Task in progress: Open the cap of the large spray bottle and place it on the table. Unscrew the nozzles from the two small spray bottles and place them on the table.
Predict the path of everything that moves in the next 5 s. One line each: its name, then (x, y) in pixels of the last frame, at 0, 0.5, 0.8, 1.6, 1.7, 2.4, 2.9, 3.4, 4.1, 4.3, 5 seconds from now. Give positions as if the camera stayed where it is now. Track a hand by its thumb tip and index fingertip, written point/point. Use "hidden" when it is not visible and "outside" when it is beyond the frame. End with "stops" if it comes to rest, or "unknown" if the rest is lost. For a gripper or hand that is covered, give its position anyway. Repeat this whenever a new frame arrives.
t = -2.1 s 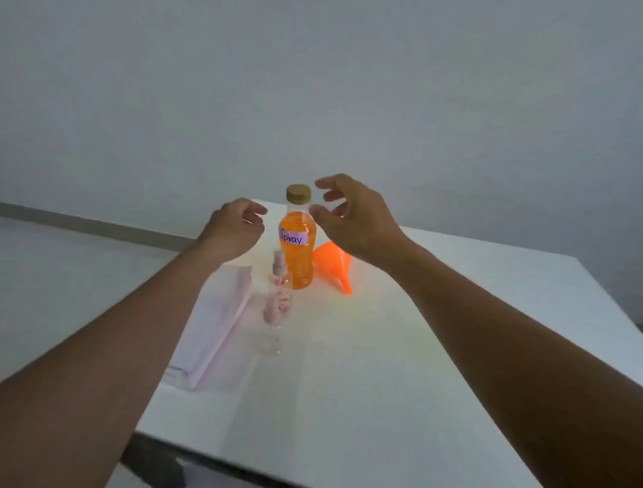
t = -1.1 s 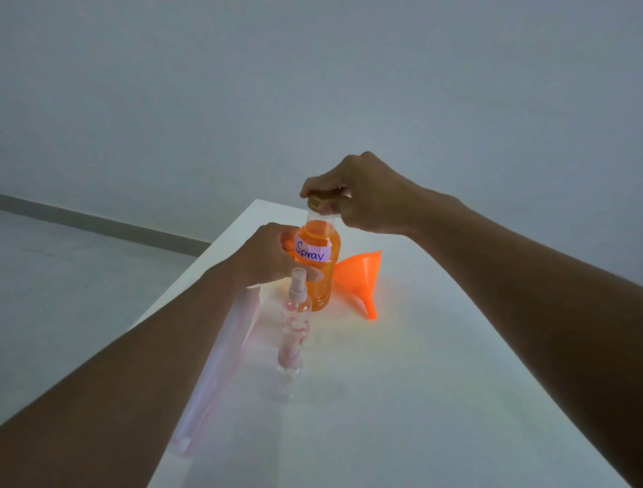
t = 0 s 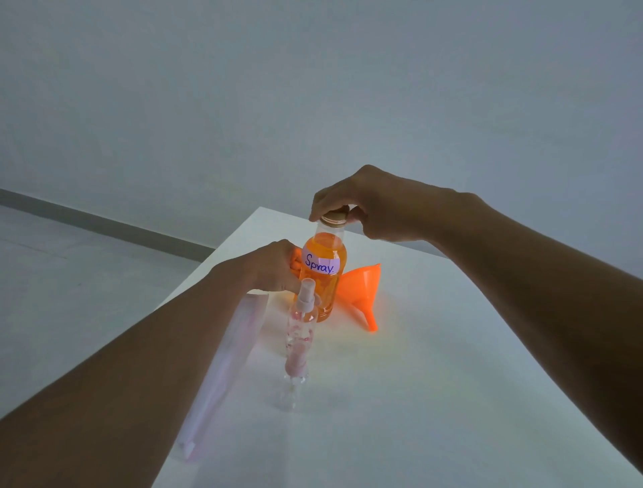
gold bottle cap: (335, 213) (340, 193) (396, 220) (528, 468) (529, 472) (458, 418) (349, 337) stops
small clear bottle with red pattern: (302, 327) (302, 327) (302, 327) (302, 327) (302, 327) (302, 327) (302, 327) (310, 299) (510, 459) (509, 452) outside
pale pink spray nozzle with tube: (306, 295) (306, 295) (306, 295) (306, 295) (306, 295) (306, 295) (306, 295) (308, 257) (603, 462) (619, 455) outside
left hand: (323, 295)/(318, 284) (322, 297)/(316, 286) (307, 304)/(318, 284) (367, 314)/(387, 307) (403, 367)/(421, 363) (392, 419)/(402, 395) (283, 300)/(295, 281) (328, 292)/(315, 277) outside/(542, 435) outside/(543, 427) outside
right hand: (362, 218)/(310, 210) (362, 212)/(323, 199) (392, 254)/(392, 219) outside/(534, 486) outside/(527, 465) (446, 434)/(450, 393) (349, 340)/(351, 317) (381, 378)/(379, 351) (579, 475)/(579, 465) (586, 456)/(581, 454) outside/(615, 415)

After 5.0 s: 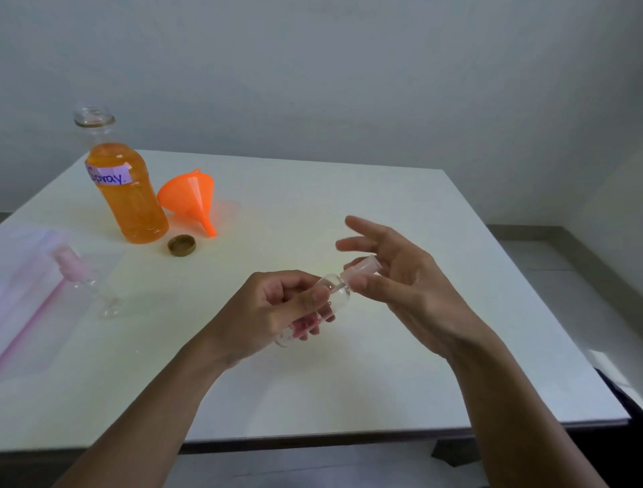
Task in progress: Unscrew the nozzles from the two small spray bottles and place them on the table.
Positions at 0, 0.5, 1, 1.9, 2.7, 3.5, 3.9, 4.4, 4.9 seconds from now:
small clear bottle with red pattern: (312, 310) (309, 312) (313, 321) (373, 295) (435, 275) (430, 279) stops
pale pink spray nozzle with tube: (362, 270) (356, 278) (368, 287) (479, 246) (455, 264) (448, 265) stops
small plain clear bottle: (98, 298) (98, 298) (98, 298) (98, 298) (98, 298) (98, 298) (118, 289) (259, 293) (293, 284)
pink spray nozzle with tube: (71, 264) (71, 264) (71, 264) (71, 264) (71, 264) (71, 264) (110, 254) (295, 266) (324, 263)
left hand: (322, 294)/(333, 298) (320, 298)/(330, 301) (331, 304)/(339, 311) (387, 305)/(368, 275) (446, 306)/(422, 261) (101, 292)/(33, 277) (136, 281)/(110, 274) (280, 305)/(272, 278) (305, 300)/(304, 280)
right hand: (345, 277)/(345, 230) (352, 261)/(342, 247) (359, 300)/(353, 258) (467, 241)/(474, 236) (449, 267)/(450, 256) (297, 360)/(277, 367) (246, 335)/(226, 330) (284, 271)/(287, 281) (321, 273)/(327, 231)

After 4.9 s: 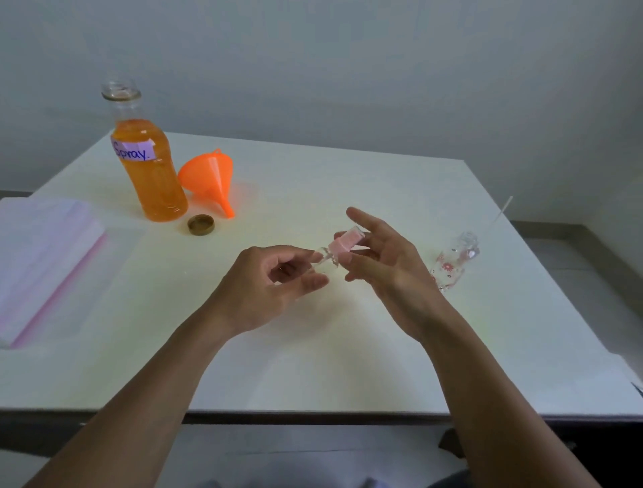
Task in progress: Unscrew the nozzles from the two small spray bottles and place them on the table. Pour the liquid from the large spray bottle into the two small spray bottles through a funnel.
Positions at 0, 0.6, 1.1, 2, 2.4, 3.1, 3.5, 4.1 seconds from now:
small plain clear bottle: (311, 265) (311, 280) (303, 284) (290, 261) (319, 267) stops
pink spray nozzle with tube: (345, 244) (351, 266) (340, 266) (363, 248) (351, 243) stops
left hand: (325, 279)/(323, 261) (320, 293)/(320, 269) (309, 289)/(316, 283) (300, 276)/(292, 260) (330, 282)/(316, 259) (226, 286)/(222, 271) (139, 230)/(114, 204) (169, 175)/(132, 160)
right hand: (341, 254)/(348, 212) (359, 223)/(333, 247) (345, 278)/(323, 258) (362, 241)/(362, 241) (349, 236)/(356, 227) (366, 317)/(356, 307) (215, 292)/(211, 271) (180, 219)/(196, 209)

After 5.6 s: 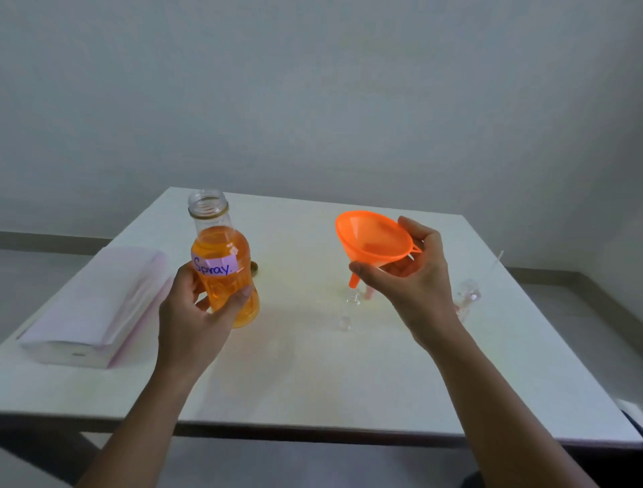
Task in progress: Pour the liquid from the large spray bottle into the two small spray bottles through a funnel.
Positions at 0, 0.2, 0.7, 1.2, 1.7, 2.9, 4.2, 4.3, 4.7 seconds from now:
large bottle of orange liquid labeled Spray: (224, 269) (235, 273) (252, 268) (280, 234) (284, 237) (289, 226) (288, 221) stops
orange plastic funnel: (372, 241) (371, 242) (371, 245) (358, 257) (360, 256) (356, 254) stops
left hand: (247, 286)/(215, 259) (257, 292)/(225, 263) (272, 286)/(243, 254) (290, 262)/(274, 223) (274, 264)/(270, 216) (272, 248)/(275, 202) (268, 242)/(273, 195) stops
right hand: (354, 274)/(398, 222) (353, 271)/(396, 217) (354, 274)/(394, 220) (345, 289)/(381, 230) (347, 290)/(383, 230) (344, 288)/(379, 230) stops

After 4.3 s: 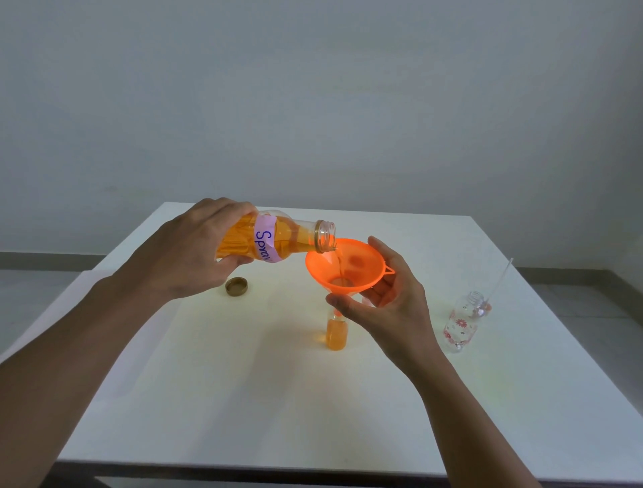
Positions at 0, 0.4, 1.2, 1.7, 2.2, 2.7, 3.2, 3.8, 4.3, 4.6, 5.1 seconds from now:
large bottle of orange liquid labeled Spray: (267, 237) (268, 235) (267, 235) (269, 249) (261, 239) (304, 232) (368, 225) (383, 226) (409, 234) stops
orange plastic funnel: (345, 268) (345, 268) (346, 265) (343, 265) (344, 261) (482, 218) (519, 247) (502, 254) (492, 262) stops
left hand: (247, 260)/(250, 209) (248, 258)/(251, 207) (249, 259)/(249, 208) (264, 278)/(252, 227) (264, 270)/(248, 222) (309, 263)/(292, 216) (374, 260)/(359, 210) (385, 259)/(374, 207) (393, 258)/(396, 207) (390, 254)/(396, 204) (387, 251)/(397, 200)
right hand: (330, 306)/(366, 242) (329, 306)/(367, 241) (328, 303)/(367, 238) (326, 302)/(364, 236) (328, 294)/(368, 231) (469, 241)/(507, 201) (501, 266)/(545, 231) (481, 281)/(530, 232) (469, 296)/(521, 239) stops

